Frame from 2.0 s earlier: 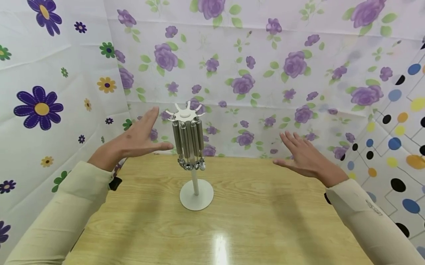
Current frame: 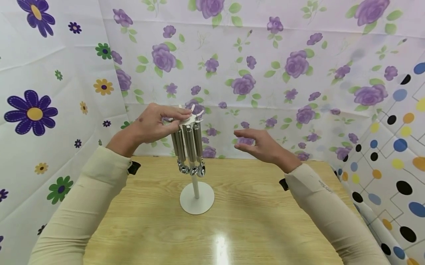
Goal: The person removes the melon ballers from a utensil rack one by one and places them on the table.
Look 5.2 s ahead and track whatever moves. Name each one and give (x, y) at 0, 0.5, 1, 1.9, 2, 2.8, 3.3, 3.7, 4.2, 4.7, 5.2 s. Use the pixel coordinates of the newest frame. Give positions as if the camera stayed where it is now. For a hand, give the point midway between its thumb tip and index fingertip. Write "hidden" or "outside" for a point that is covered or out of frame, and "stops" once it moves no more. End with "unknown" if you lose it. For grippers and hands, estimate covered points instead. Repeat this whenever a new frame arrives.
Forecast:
small steel melon baller: hidden hidden (200, 144) (199, 146) (200, 145) (217, 140) (227, 151) (230, 157) (228, 164) (228, 174) (227, 184)
right hand: (232, 139) (215, 139) (200, 132) (197, 131) (197, 131) (215, 134) (223, 145) (226, 150) (225, 157) (224, 166) (224, 175)

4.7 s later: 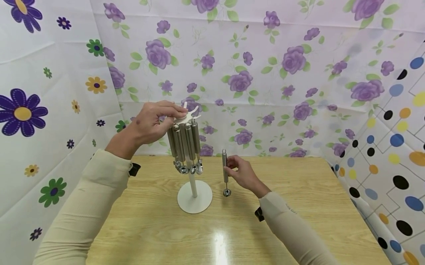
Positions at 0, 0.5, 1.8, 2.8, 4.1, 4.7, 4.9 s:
small steel melon baller: (225, 172) (225, 183) (225, 198) stops
large oval steel scoop: hidden hidden hidden hidden (196, 143) (207, 138) (211, 139)
right hand: (221, 164) (222, 173) (221, 186) (228, 180) (193, 138) (203, 135) (207, 136)

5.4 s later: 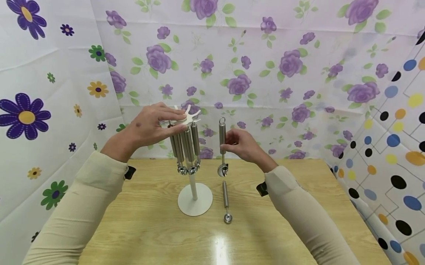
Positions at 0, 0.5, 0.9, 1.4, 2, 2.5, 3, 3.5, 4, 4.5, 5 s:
large oval steel scoop: (222, 146) (234, 154) (240, 165) (245, 179) (247, 188) (248, 192) (247, 197) (246, 199) stops
right hand: (219, 145) (230, 153) (236, 163) (240, 173) (243, 180) (244, 183) (243, 188) (242, 191) (241, 191) (244, 188) (240, 174)

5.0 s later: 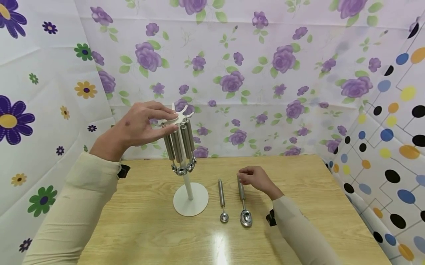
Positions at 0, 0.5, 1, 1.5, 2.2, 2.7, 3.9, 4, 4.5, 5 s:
small steel melon baller: hidden hidden hidden hidden (191, 142) (200, 135) (241, 149) (245, 151) (252, 156) (256, 166)
right hand: (235, 172) (228, 156) (215, 148) (201, 141) (187, 144) (197, 140) (236, 154) (240, 155) (248, 159) (252, 168)

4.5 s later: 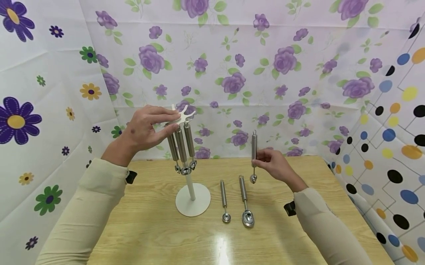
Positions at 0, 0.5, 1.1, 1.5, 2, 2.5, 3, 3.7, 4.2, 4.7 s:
small steel melon baller: (254, 156) (258, 166) (260, 180) (260, 190) (260, 198) (260, 198) (260, 197) (260, 203) stops
right hand: (249, 159) (254, 169) (256, 182) (257, 191) (256, 197) (256, 197) (257, 194) (252, 170) (245, 154) (230, 147)

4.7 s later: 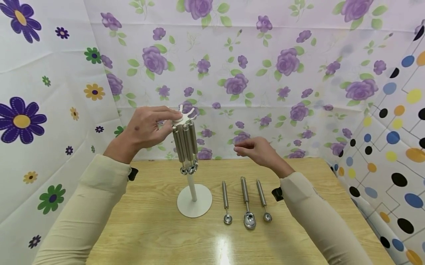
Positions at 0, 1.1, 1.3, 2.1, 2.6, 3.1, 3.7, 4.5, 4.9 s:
small steel melon baller: (194, 144) (194, 144) (193, 144) (204, 138) (227, 147) (244, 154) (261, 164) (274, 177) (276, 188)
right hand: (232, 148) (195, 144) (190, 144) (201, 143) (223, 151) (239, 159) (255, 166) (269, 177) (271, 185)

